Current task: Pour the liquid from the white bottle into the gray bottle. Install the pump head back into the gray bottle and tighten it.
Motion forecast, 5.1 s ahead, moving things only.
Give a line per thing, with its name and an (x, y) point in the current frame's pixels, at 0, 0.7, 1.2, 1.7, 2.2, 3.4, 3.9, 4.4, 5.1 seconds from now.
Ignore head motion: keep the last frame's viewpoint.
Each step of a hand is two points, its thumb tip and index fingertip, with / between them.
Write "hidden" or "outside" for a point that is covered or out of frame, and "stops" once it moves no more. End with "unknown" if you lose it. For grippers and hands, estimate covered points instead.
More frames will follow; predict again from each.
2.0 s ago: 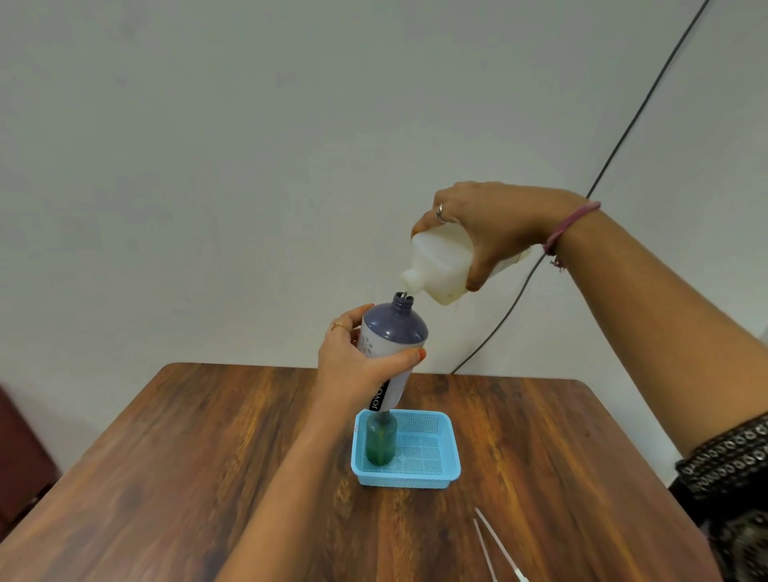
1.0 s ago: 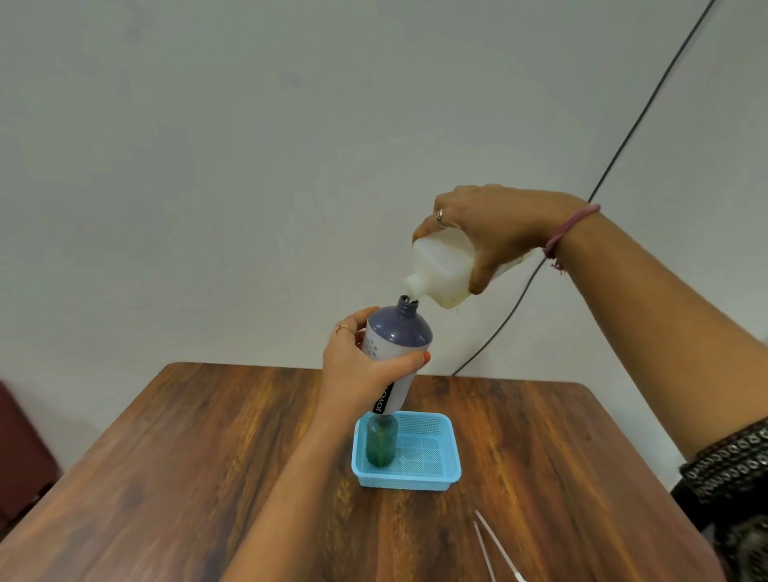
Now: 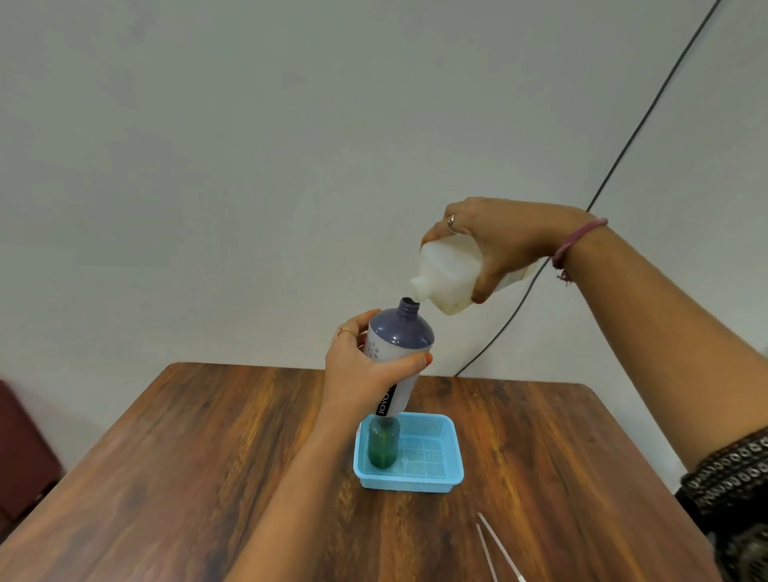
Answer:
gray bottle with purple top: (396, 356) (396, 367) (380, 428) (362, 509) (358, 536) (384, 536) (392, 502) (391, 463) (394, 424)
white square bottle: (464, 271) (469, 295) (465, 412) (447, 532) (443, 573) (453, 575) stops
white pump head with short tube: (494, 577) (494, 577) (494, 577) (494, 577) (494, 577) outside (521, 536) (474, 349) (423, 304)
left hand: (428, 359)/(379, 310) (427, 369)/(381, 323) (402, 442)/(369, 386) (381, 534)/(354, 464) (377, 564)/(354, 488) (404, 563)/(377, 488) (410, 526)/(385, 455) (414, 477)/(386, 415) (421, 430)/(389, 380)
right hand: (471, 300)/(418, 245) (465, 320)/(433, 262) (466, 434)/(466, 370) (449, 556)/(454, 487) outside/(452, 523) outside (523, 493)/(508, 468) (481, 334)/(467, 315) (428, 297)/(413, 282)

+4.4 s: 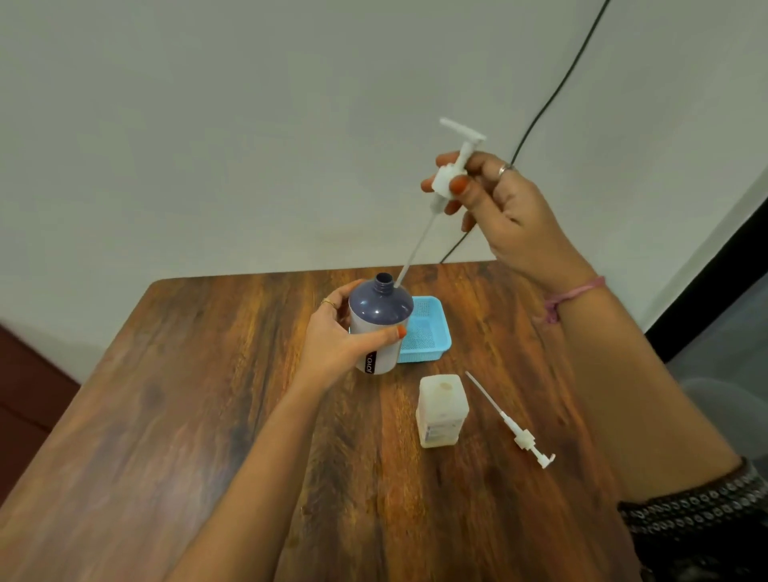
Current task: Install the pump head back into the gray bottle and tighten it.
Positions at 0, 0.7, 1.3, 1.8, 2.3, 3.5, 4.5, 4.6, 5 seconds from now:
gray bottle with purple top: (378, 325) (377, 289) (381, 274) (382, 273) (376, 272) (385, 285) (395, 294) (394, 294) (387, 293)
white pump head with short tube: (448, 182) (388, 137) (385, 178) (384, 198) (377, 196) (393, 213) (408, 229) (404, 228) (396, 227)
left hand: (400, 333)/(369, 285) (403, 290)/(367, 251) (410, 268)/(363, 232) (410, 265)/(365, 230) (405, 262)/(356, 230) (419, 279)/(371, 240) (426, 296)/(383, 248) (423, 296)/(382, 249) (417, 291)/(371, 252)
right hand: (456, 176)/(441, 159) (396, 143)/(379, 129) (392, 182)/(376, 166) (389, 208)/(374, 191) (378, 221)/(381, 192) (372, 244)/(383, 205) (401, 243)/(385, 222) (397, 244)/(385, 223) (383, 244)/(380, 222)

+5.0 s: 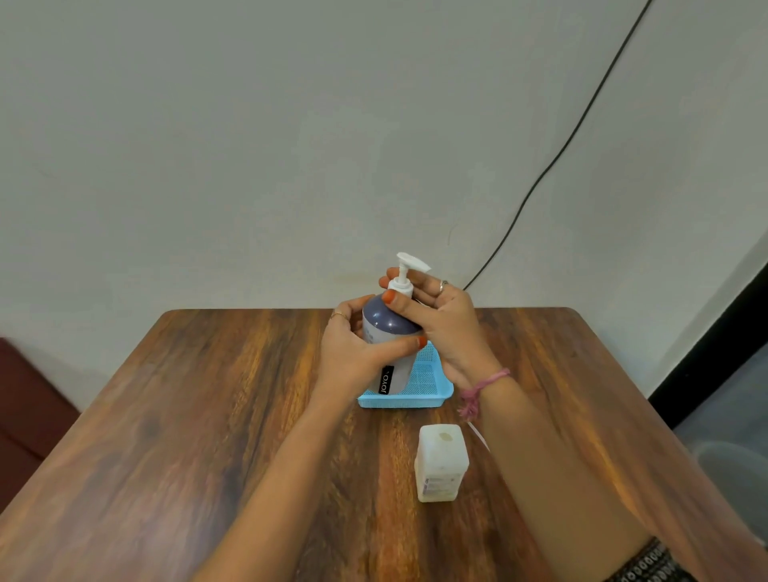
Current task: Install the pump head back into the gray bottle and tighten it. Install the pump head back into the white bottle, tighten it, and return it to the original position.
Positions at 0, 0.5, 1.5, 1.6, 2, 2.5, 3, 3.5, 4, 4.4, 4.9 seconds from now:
gray bottle with purple top: (390, 342) (397, 342) (406, 334) (412, 330) (432, 333) (427, 353) (423, 356) (428, 363) stops
white pump head with short tube: (401, 283) (407, 287) (413, 284) (419, 283) (438, 301) (431, 332) (426, 337) stops
white pump head with long tube: (480, 438) (480, 438) (480, 438) (480, 438) (480, 438) (480, 438) (480, 438) (480, 438) (480, 438) (527, 457) (521, 458)
left hand: (419, 341)/(377, 301) (418, 356)/(381, 299) (418, 338)/(390, 295) (426, 333)/(396, 292) (449, 340)/(429, 309) (440, 364)/(418, 336) (434, 368)/(410, 340) (427, 374)/(398, 351) (441, 477)/(403, 415) (453, 491)/(422, 423) (448, 484)/(425, 437)
right hand: (388, 296)/(387, 274) (400, 300)/(392, 279) (411, 312)/(419, 281) (421, 311)/(427, 286) (438, 319)/(441, 302) (432, 345)/(431, 334) (428, 349)/(427, 337) (443, 364)/(444, 348) (532, 470)/(511, 455) (550, 512)/(520, 492) (531, 502)/(504, 487)

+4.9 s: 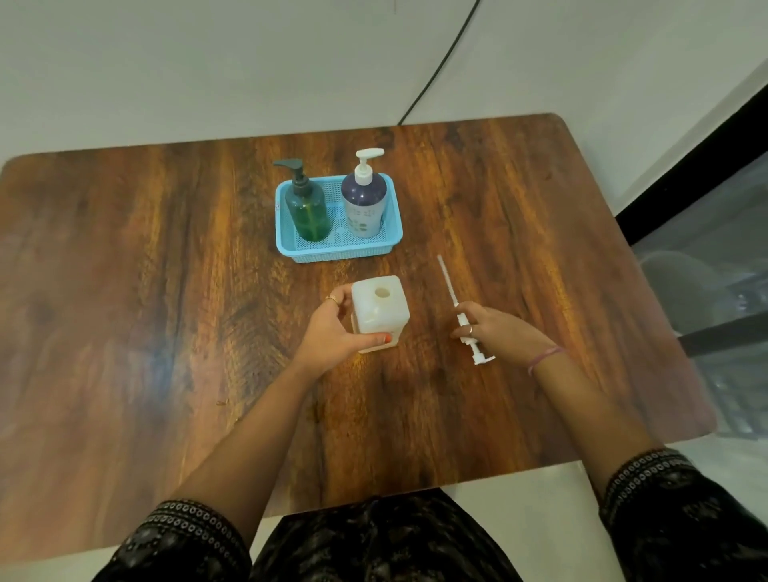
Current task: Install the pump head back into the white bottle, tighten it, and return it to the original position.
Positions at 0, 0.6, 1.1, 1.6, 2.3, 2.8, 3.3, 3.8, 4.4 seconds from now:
white square bottle: (378, 313) (334, 263) (293, 247) (291, 241) (291, 231) (287, 231) (282, 245) (289, 252) (290, 245)
white pump head with long tube: (466, 326) (451, 125) outside (254, 20) (280, 115) (268, 114) (258, 134) (261, 144) (274, 136)
left hand: (390, 341)/(365, 293) (349, 281)/(313, 226) (303, 259)/(261, 200) (300, 250)/(255, 190) (303, 238)/(251, 171) (299, 236)/(248, 172) (293, 255)/(244, 191) (299, 265)/(257, 198) (300, 256)/(269, 195)
right hand: (479, 339)/(453, 328) (440, 128)/(450, 107) outside (219, 39)/outside (239, 165)/(263, 103) (263, 145)/(259, 83) (242, 170)/(248, 105) (231, 183)/(262, 124) (249, 168)/(251, 110)

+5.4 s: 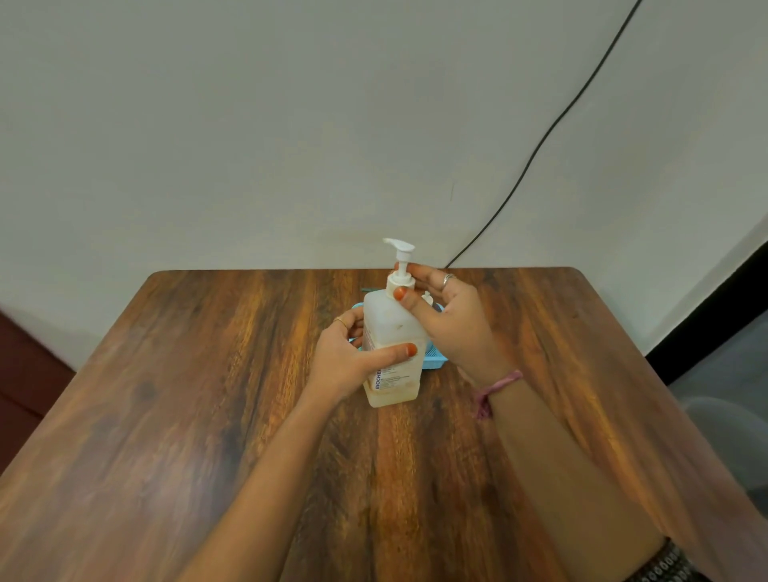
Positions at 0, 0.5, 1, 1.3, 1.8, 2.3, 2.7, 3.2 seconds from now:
white square bottle: (395, 347) (398, 347) (421, 344) (471, 338) (574, 312) (595, 289) stops
white pump head with long tube: (401, 277) (409, 280) (439, 288) (484, 283) (576, 278) (597, 263) stops
left hand: (412, 352)/(387, 315) (413, 354)/(392, 316) (441, 356)/(407, 310) (482, 344)/(455, 309) (581, 318)/(552, 295) (592, 299)/(581, 283) (593, 298)/(577, 284) (589, 305)/(574, 296)
right hand: (398, 288)/(400, 265) (393, 294)/(394, 273) (442, 354)/(448, 331) (488, 356)/(498, 326) (591, 328)/(594, 306) (607, 302)/(608, 284) (600, 304)/(603, 285) (596, 309)/(608, 294)

